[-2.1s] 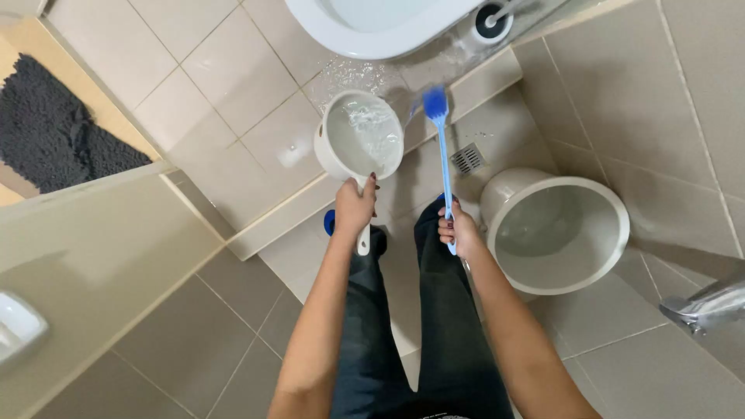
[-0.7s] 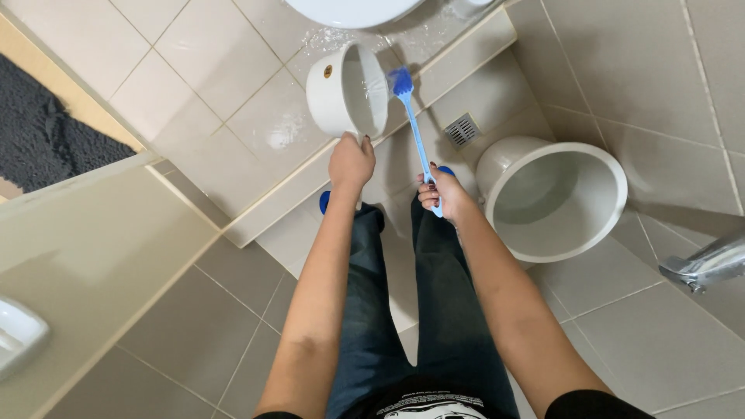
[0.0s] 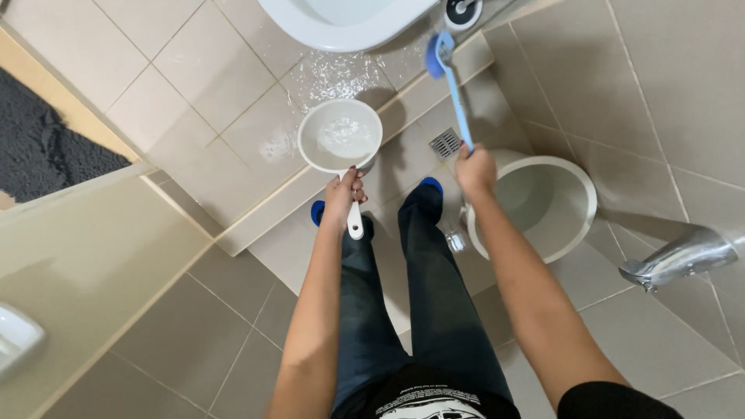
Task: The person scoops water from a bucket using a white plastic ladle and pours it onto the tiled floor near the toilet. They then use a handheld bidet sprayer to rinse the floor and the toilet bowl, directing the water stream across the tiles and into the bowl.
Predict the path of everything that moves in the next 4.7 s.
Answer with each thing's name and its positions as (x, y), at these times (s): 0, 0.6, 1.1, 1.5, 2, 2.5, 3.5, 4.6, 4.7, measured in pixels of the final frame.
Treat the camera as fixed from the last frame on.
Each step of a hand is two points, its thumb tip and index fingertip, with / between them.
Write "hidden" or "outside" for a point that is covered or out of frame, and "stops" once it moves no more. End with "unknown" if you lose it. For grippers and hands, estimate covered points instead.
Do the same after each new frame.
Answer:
white plastic ladle: (341, 142) (342, 149) (342, 154) (346, 166) (381, 155) (377, 162) (381, 165) (521, 236) (523, 232)
blue scrub brush: (451, 81) (476, 78) (499, 33) outside (510, 0) outside outside stops
left hand: (352, 168)/(360, 175) (354, 175)/(360, 182) (355, 182)/(365, 189) (358, 191)/(369, 199) (391, 180)/(400, 190) (386, 184)/(394, 195) (391, 187)/(399, 199) (440, 236)/(418, 231) (419, 227)/(402, 217)
right hand: (462, 145)/(464, 150) (474, 119)/(471, 119) (509, 57)/(503, 63) (532, 9)/(510, 9) (521, 7)/(508, 4) outside (507, 52)/(485, 60) (508, 248)/(495, 252) (506, 246)/(500, 249)

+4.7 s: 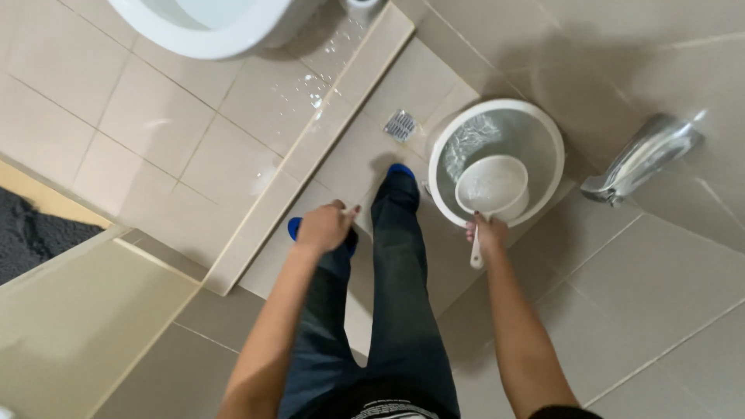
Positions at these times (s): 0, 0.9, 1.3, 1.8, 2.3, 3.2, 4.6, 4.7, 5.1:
white plastic ladle: (491, 192) (481, 168) (483, 185) (285, 247) (133, 296) (117, 264) (19, 253) (13, 262) (16, 266)
left hand: (358, 213)/(343, 209) (350, 216)/(348, 219) (346, 210)/(356, 210) (216, 273)/(200, 240) (157, 322)/(167, 296) (148, 281)/(167, 271) (58, 273)/(89, 260) (54, 281)/(85, 267) (56, 279)/(99, 274)
right hand: (478, 211)/(474, 217) (482, 198)/(472, 198) (487, 227)/(477, 229) (317, 297)/(322, 304) (150, 351)/(172, 358) (111, 274)/(136, 280) (22, 266)/(49, 248) (17, 277)/(44, 256) outside/(12, 273)

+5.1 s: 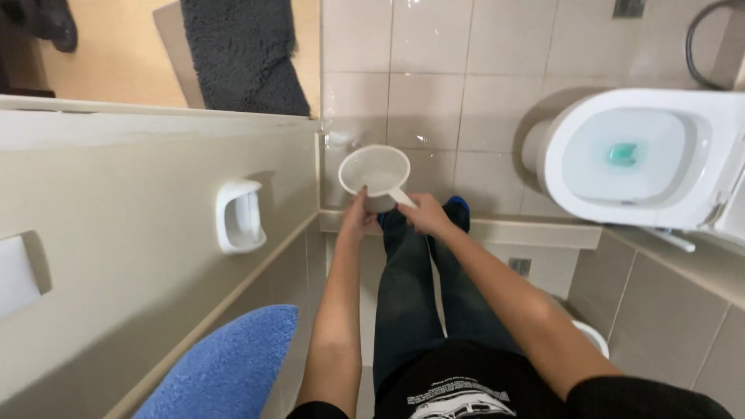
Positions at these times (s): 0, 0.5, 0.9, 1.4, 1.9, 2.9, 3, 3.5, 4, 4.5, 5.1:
white plastic ladle: (376, 178) (359, 115) (338, 36) outside (483, 14) (500, 202) (505, 211) (574, 298) (563, 375) (535, 345) (565, 359)
left hand: (366, 194)/(368, 203) (342, 172)/(343, 162) (333, 188)/(339, 177) (364, 171)/(371, 158) (423, 167)/(429, 155) (487, 241)/(493, 241) (487, 248)/(495, 249) (546, 340)/(551, 339) (533, 384)/(521, 367) (501, 330)/(491, 320) (508, 331)/(503, 322)
right hand: (400, 209)/(399, 201) (373, 135)/(379, 134) (369, 70)/(366, 73) (446, 18)/(445, 21) (500, 87)/(488, 80) (482, 255)/(461, 263) (479, 262)/(461, 268) (530, 344)/(518, 343) (533, 390)/(524, 387) (510, 352)/(507, 356) (538, 378)/(531, 370)

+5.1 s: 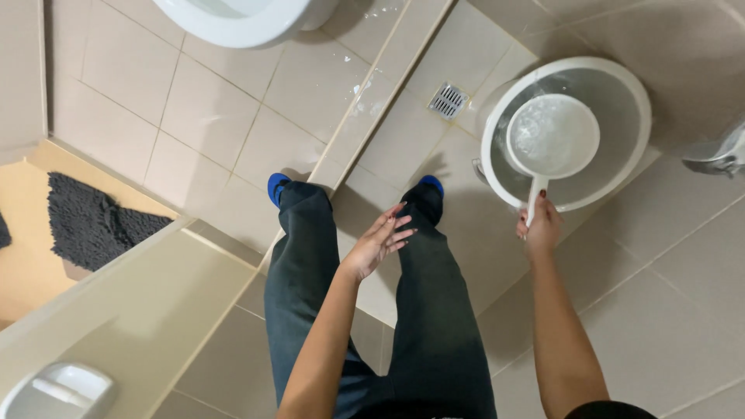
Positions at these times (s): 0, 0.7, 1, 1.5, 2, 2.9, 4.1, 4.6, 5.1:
white plastic ladle: (552, 141) (370, 150) (337, 101) (310, 96) (369, 137) (303, 112) (547, 158) (519, 136) (542, 148)
left hand: (391, 216)/(401, 205) (305, 232)/(324, 216) (289, 252)/(308, 235) (296, 237)/(316, 220) (319, 229)/(338, 215) (289, 237)/(303, 223) (387, 178)/(405, 172) (416, 191)/(416, 185) (417, 202)/(421, 197)
right hand: (542, 198)/(531, 197) (406, 183)/(402, 195) (371, 115)/(362, 131) (349, 114)/(339, 127) (393, 171)/(393, 176) (350, 109)/(334, 132) (536, 190)/(537, 197) (514, 161)/(515, 167) (541, 200)/(530, 193)

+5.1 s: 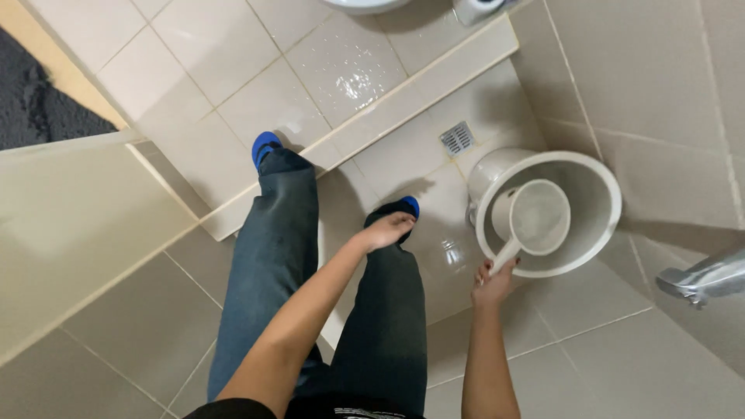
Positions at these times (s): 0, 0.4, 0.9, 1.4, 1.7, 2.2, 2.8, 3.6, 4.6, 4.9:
white plastic ladle: (532, 219) (524, 203) (315, 109) (196, 74) (170, 60) (187, 68) (195, 141) outside outside outside
left hand: (412, 222)/(413, 218) (432, 233)/(422, 213) (254, 178)/(285, 178) (142, 95)/(174, 98) (119, 48)/(151, 55) (105, 47)/(130, 40) (128, 131)/(156, 129) outside outside outside
right hand: (515, 262)/(506, 252) (495, 286)/(472, 279) (238, 199)/(225, 224) (98, 96)/(102, 133) (79, 21)/(97, 69) (82, 31)/(117, 74) (104, 126)/(123, 156) outside outside outside

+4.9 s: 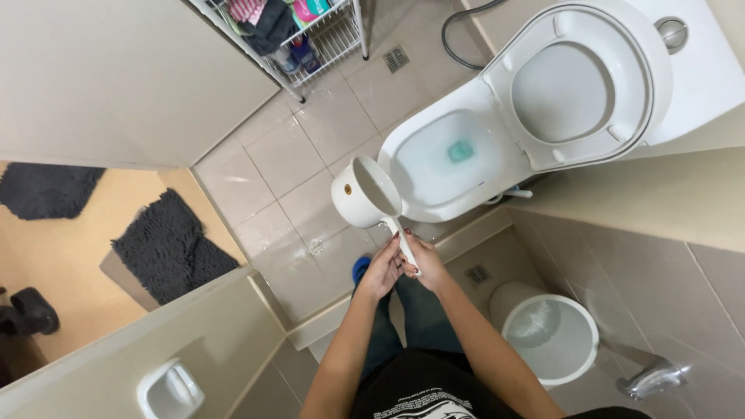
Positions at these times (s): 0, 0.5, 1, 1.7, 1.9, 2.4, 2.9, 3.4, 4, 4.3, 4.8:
white plastic ladle: (368, 196) (353, 200) (379, 232) (480, 334) (498, 350) (548, 337) (548, 337) (548, 337) hidden hidden hidden
left hand: (395, 239)/(405, 233) (363, 255)/(374, 245) (383, 295)/(397, 287) (450, 342)/(446, 332) (464, 344)/(460, 332) (474, 318)/(469, 309) (439, 294)/(445, 286) (350, 283)/(362, 270) (428, 216)/(434, 209) (463, 186)/(462, 172) (483, 112)/(474, 78)
right hand: (409, 234)/(400, 245) (379, 257)/(371, 275) (391, 309)/(385, 308) (487, 364)/(472, 361) (509, 378)/(496, 371) (575, 393)/(564, 384) (451, 307)/(443, 300) (425, 262)/(410, 258) (459, 196)/(445, 196) (482, 160)/(472, 155) (498, 61)/(498, 48)

